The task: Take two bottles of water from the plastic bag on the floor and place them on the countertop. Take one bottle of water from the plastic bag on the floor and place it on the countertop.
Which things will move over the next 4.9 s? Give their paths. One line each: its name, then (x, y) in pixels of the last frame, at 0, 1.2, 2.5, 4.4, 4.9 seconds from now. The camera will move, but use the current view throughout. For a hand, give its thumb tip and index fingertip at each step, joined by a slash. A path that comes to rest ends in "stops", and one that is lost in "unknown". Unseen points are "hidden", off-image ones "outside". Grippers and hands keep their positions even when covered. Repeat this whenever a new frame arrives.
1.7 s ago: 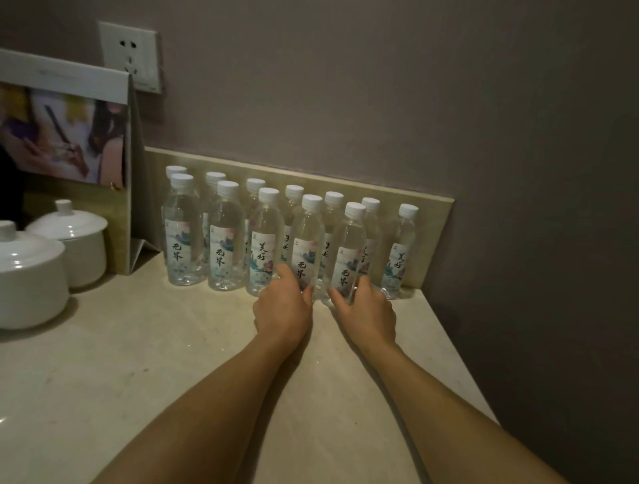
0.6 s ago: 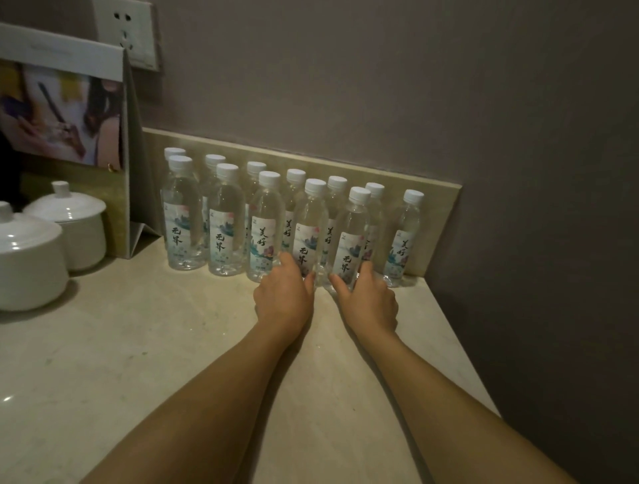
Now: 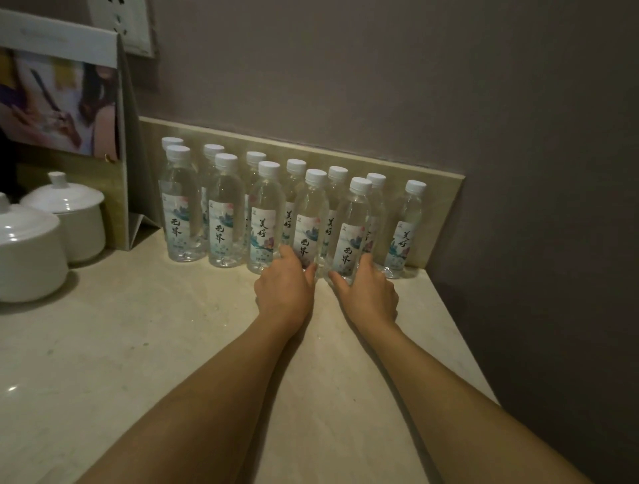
left hand: (313, 259)/(293, 257) (310, 262)/(286, 259) outside outside outside
right hand: (334, 270)/(358, 267) (334, 270)/(358, 266) outside outside unknown

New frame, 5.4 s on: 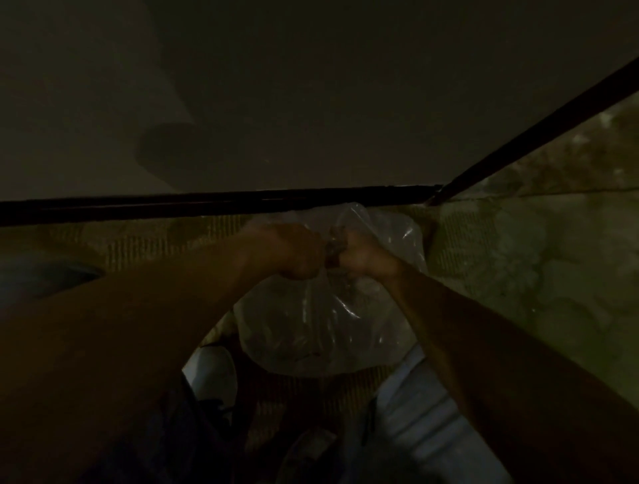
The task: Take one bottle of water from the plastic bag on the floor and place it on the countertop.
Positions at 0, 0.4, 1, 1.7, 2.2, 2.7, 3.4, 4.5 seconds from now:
left hand: (316, 261)/(312, 250) (330, 265)/(318, 239) unknown
right hand: (326, 263)/(333, 243) (352, 255)/(380, 247) unknown

